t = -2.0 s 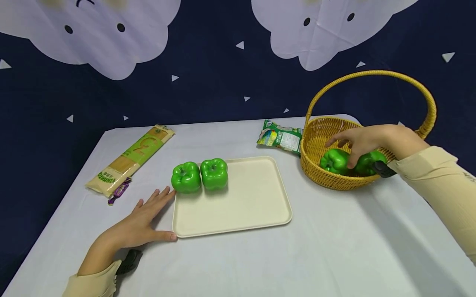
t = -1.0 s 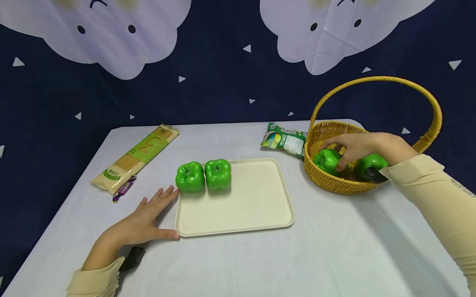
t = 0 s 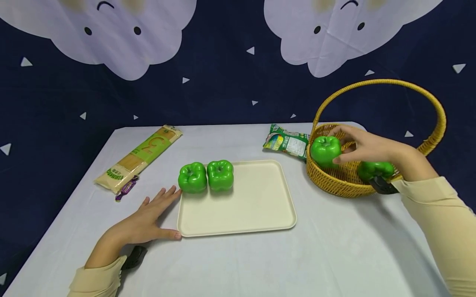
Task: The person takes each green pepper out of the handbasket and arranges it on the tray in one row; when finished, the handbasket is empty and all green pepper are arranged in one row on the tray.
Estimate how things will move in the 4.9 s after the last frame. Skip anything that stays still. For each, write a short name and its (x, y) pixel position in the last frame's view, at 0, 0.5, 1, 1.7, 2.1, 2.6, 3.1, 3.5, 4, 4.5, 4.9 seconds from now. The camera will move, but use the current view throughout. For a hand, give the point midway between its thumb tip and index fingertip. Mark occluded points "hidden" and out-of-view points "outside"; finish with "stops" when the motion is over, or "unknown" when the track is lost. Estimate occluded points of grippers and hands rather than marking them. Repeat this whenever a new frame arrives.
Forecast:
green bell pepper: (326, 151) (324, 147) (309, 148) (291, 154) (282, 157) (275, 161) (269, 163) (262, 166) (251, 172) (250, 173) (247, 173)
right hand: (331, 150) (330, 146) (315, 147) (297, 154) (288, 156) (281, 159) (273, 162) (268, 166) (258, 171) (255, 172) (252, 172)

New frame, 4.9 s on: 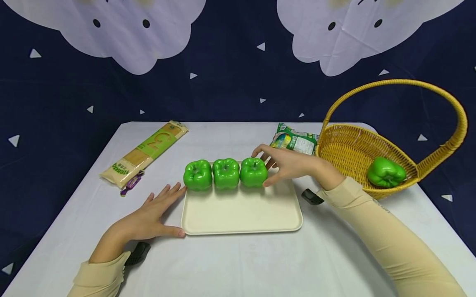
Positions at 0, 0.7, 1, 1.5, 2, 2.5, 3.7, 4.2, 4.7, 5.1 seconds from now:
green bell pepper: (386, 172) (386, 172) (386, 172) (386, 172) (386, 172) (386, 172) (384, 173) (384, 174) (375, 169) (368, 166)
right hand: (258, 172) (264, 169) (275, 167) (299, 159) (332, 160) (355, 172) (375, 171) (380, 171) unknown

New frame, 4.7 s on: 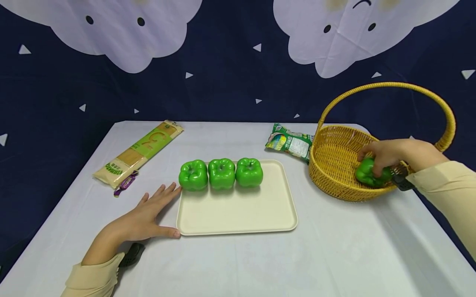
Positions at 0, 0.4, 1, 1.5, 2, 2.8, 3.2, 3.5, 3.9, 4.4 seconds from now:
green bell pepper: (369, 170) (362, 167) (357, 167) (355, 167) (354, 165) (344, 157) (341, 151) (341, 148) (337, 145) (333, 142)

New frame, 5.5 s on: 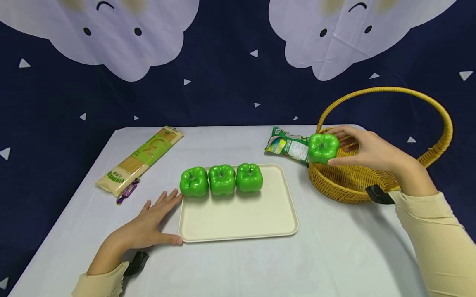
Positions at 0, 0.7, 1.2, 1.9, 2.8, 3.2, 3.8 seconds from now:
green bell pepper: (324, 148) (317, 152) (306, 154) (293, 160) (281, 170) (278, 171) (277, 174)
right hand: (329, 149) (322, 152) (312, 155) (299, 160) (286, 170) (284, 171) (282, 172)

